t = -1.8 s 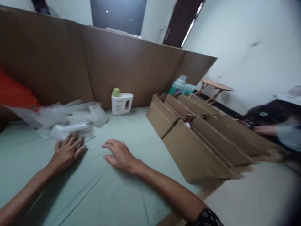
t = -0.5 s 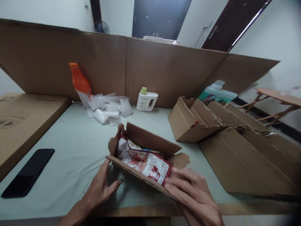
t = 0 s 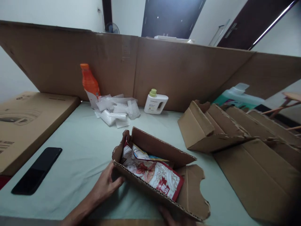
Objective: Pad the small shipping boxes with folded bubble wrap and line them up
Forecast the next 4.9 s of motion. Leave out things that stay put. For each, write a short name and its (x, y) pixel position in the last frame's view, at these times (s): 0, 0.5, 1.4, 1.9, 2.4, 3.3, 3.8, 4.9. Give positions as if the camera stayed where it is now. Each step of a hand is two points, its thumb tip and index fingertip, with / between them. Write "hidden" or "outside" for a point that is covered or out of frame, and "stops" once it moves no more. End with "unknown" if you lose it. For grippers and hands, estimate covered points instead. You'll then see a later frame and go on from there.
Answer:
small cardboard box with white and red packets: (155, 176) (145, 128) (140, 124) stops
long bubble wrap strip: (113, 117) (113, 117) (95, 131) (119, 190) (142, 173) (148, 177) (139, 182) (146, 183)
left hand: (123, 175)/(123, 161) (119, 139)/(120, 126) (83, 138)/(85, 138) (102, 192)/(105, 188) (95, 163)/(101, 157) (105, 176)/(101, 177) (139, 198)/(142, 176) (103, 164)/(105, 153)

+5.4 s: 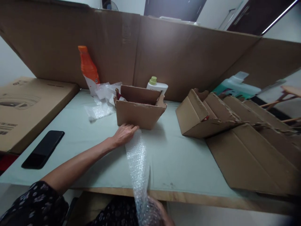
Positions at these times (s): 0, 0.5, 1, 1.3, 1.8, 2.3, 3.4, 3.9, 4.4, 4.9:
small cardboard box with white and red packets: (139, 109) (139, 109) (139, 109) (139, 109) (139, 109) (139, 109) (141, 110) (138, 111) (137, 110) (147, 118)
long bubble wrap strip: (139, 173) (138, 175) (137, 156) (136, 153) (135, 148) (134, 147) (167, 129) (141, 108) stops
left hand: (132, 132)/(138, 128) (116, 201)/(133, 182) (126, 166)/(126, 151) (125, 176)/(132, 162) (128, 168)/(134, 158) (126, 152)/(123, 143) (127, 118)/(131, 119) (123, 121)/(128, 121) (117, 123)/(113, 107) (129, 130)/(126, 123)

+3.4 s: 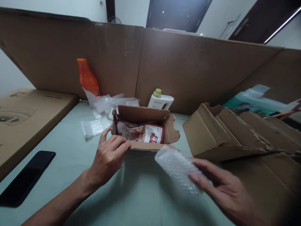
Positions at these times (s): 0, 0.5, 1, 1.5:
small cardboard box with white and red packets: (142, 132) (139, 134) (138, 134) (150, 139)
long bubble wrap strip: (179, 169) (143, 136) stops
left hand: (125, 144)/(130, 145) (119, 149)/(126, 149) (112, 151)/(107, 134) (128, 155)/(125, 144)
right hand: (189, 173)/(182, 163) (153, 136)/(148, 135) (168, 137)/(166, 133) (159, 154)/(162, 150)

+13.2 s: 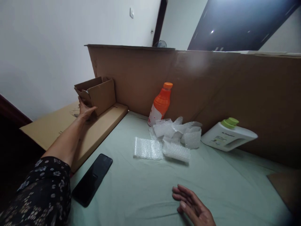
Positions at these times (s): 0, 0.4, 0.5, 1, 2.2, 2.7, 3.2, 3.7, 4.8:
small cardboard box with red snack bags: (288, 191) (288, 191) (288, 191) (288, 191) outside outside outside (250, 208) outside
right hand: (182, 198)/(178, 187) (180, 202)/(175, 193) (179, 202)/(173, 193) outside outside outside outside outside unknown

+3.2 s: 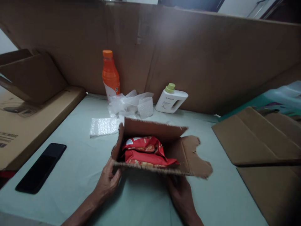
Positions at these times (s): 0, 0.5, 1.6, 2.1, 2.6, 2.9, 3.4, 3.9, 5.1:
small cardboard box with red snack bags: (155, 152) (156, 141) (157, 143) (156, 123) (160, 124) (158, 124) (155, 127) stops
folded bubble wrap piece: hidden hidden hidden hidden (129, 111) (107, 102) (140, 179) (148, 191) hidden
flat bubble wrap sheet: hidden hidden hidden hidden hidden (117, 107) (124, 151) (132, 169) (112, 169)
left hand: (122, 166)/(124, 159) (124, 156)/(126, 143) (136, 171)/(133, 143) (132, 143)/(132, 122) (127, 116)/(127, 117) (95, 106)/(96, 107) (128, 204)/(132, 197) (114, 152)/(113, 142) (84, 155)/(78, 145)
right hand: (166, 175)/(165, 170) (162, 162)/(166, 157) unknown

